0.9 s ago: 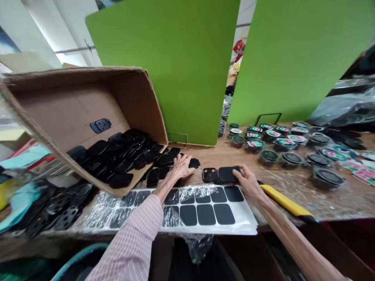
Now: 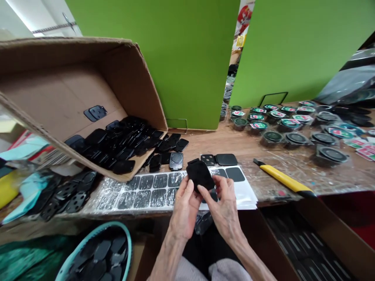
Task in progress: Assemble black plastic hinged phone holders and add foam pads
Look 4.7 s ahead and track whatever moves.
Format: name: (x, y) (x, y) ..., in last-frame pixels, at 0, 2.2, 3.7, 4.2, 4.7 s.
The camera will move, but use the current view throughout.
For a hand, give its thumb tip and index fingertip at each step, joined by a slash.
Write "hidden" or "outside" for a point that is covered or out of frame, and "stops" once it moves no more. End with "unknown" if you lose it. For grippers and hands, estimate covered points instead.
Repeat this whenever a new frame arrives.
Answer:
black hinged phone holder: (200, 176) (210, 228) (216, 159) stops
black hinged phone holder: hidden hidden (173, 155) (201, 226) (198, 217)
left hand: (195, 178)/(198, 172) (189, 224)/(193, 212) (179, 154)/(172, 149) (192, 225)/(198, 221) (186, 212)/(203, 206)
right hand: (202, 185)/(208, 180) (235, 219)/(221, 215) (230, 155)/(230, 152) (201, 220)/(199, 214) (209, 235)/(196, 212)

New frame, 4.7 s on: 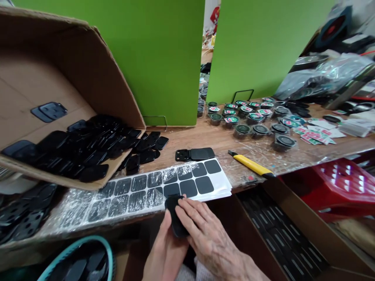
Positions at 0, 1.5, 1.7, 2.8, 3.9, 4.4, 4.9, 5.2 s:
yellow utility knife: (251, 165) (251, 165) (251, 165) hidden (205, 232) (220, 208) (209, 153) (200, 160)
black hinged phone holder: (178, 215) (196, 215) (193, 219) (159, 223) (167, 242) (184, 204) (188, 157) (186, 159)
left hand: (166, 211)/(183, 202) (176, 222)/(182, 226) (176, 225)/(181, 215) (164, 213)/(171, 204) (161, 230)/(167, 221) (149, 202)/(151, 197) (137, 162)/(137, 160) (136, 161)/(138, 160)
right hand: (188, 230)/(174, 210) (209, 212)/(211, 193) (213, 205)/(208, 196) unknown

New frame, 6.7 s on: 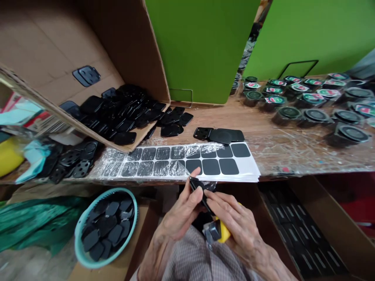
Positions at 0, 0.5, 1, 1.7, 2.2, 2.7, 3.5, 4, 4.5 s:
yellow utility knife: (223, 231) (248, 205) (251, 201) (246, 212) (235, 196) (209, 205) (216, 200) (232, 136) hidden
black hinged phone holder: (201, 196) (212, 195) (212, 193) (212, 195) (188, 187) (182, 192) (183, 200) (211, 140) (208, 138)
left hand: (199, 185)/(199, 169) (206, 189)/(202, 171) unknown
right hand: (220, 215)/(205, 201) (229, 198)/(221, 191) (239, 183)/(239, 184) (234, 190)/(237, 192) (216, 192)/(216, 186) (213, 204)/(196, 202) (197, 199)/(195, 198) (215, 134)/(227, 139) unknown

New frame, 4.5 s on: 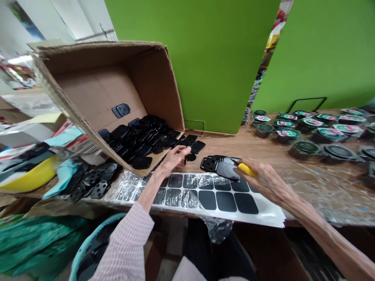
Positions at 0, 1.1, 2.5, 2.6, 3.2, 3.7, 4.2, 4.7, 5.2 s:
yellow utility knife: hidden outside outside outside (278, 263) (258, 176) (255, 166) (245, 190) (241, 269)
black hinged phone holder: (184, 153) (218, 251) (226, 250) (227, 250) (234, 226) (229, 165) (227, 175) stops
black hinged phone holder: hidden hidden hidden hidden (198, 147) (198, 147) (204, 155) (216, 173) (214, 223)
left hand: (191, 151)/(190, 151) (209, 237)/(223, 244) (198, 239)/(202, 219) (197, 235)/(203, 222) (198, 196)/(206, 194) (198, 148)/(197, 141) unknown

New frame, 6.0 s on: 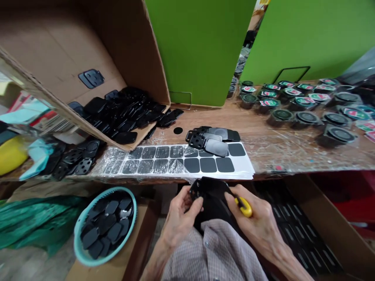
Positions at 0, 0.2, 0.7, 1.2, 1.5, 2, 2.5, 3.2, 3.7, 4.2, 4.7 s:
yellow utility knife: (244, 206) (253, 200) (248, 206) (241, 210) (243, 214) (234, 218) (230, 218) (223, 228) (222, 231) (220, 234) (218, 233)
black hinged phone holder: (211, 191) (211, 192) (209, 191) (206, 187) (205, 188) (203, 186) (197, 186) (192, 192) (191, 195) (189, 199) (191, 195)
left hand: (203, 198)/(199, 190) (193, 196)/(199, 201) (184, 193)/(186, 175) (183, 187)/(186, 171) (183, 182)/(186, 171) (204, 197)/(202, 186) (189, 192)/(190, 187) (183, 186)/(184, 189) (181, 189)/(183, 193) (179, 193)/(181, 195) (183, 194)/(191, 199)
right hand: (228, 194)/(226, 194) (237, 184)/(239, 188) (234, 187)/(237, 190) (231, 189)/(233, 196) (229, 192)/(232, 197) (221, 198)/(225, 202) (216, 202)/(220, 203) (210, 210)/(215, 218) (208, 217)/(211, 221) (204, 219)/(207, 216) (202, 214)/(206, 218)

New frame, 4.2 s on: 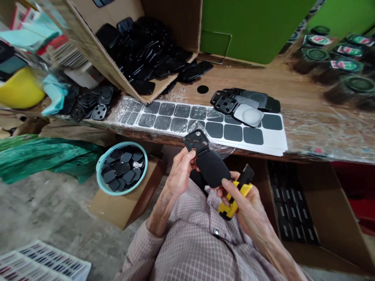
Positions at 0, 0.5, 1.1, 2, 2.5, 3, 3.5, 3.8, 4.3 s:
yellow utility knife: (236, 194) (236, 193) (236, 192) (226, 176) (232, 172) (238, 186) (249, 173) (256, 174) (257, 172)
black hinged phone holder: (207, 159) (210, 156) (209, 155) (195, 157) (203, 158) (198, 162) (207, 152) (211, 152) (217, 144)
left hand: (199, 150)/(199, 153) (204, 153)/(209, 160) (217, 183)/(203, 150) (200, 153)/(205, 149) (202, 160)/(208, 152) (188, 142)/(193, 137) (192, 136)/(194, 127) (197, 134)/(196, 126) (201, 129)/(195, 119)
right hand: (222, 179)/(222, 178) (221, 175)/(222, 179) (223, 176)/(223, 177) (223, 176)/(212, 168) (226, 168)/(214, 160) (222, 171)/(216, 174) (234, 157)/(234, 157) (238, 156)/(239, 156) (246, 153)/(245, 155)

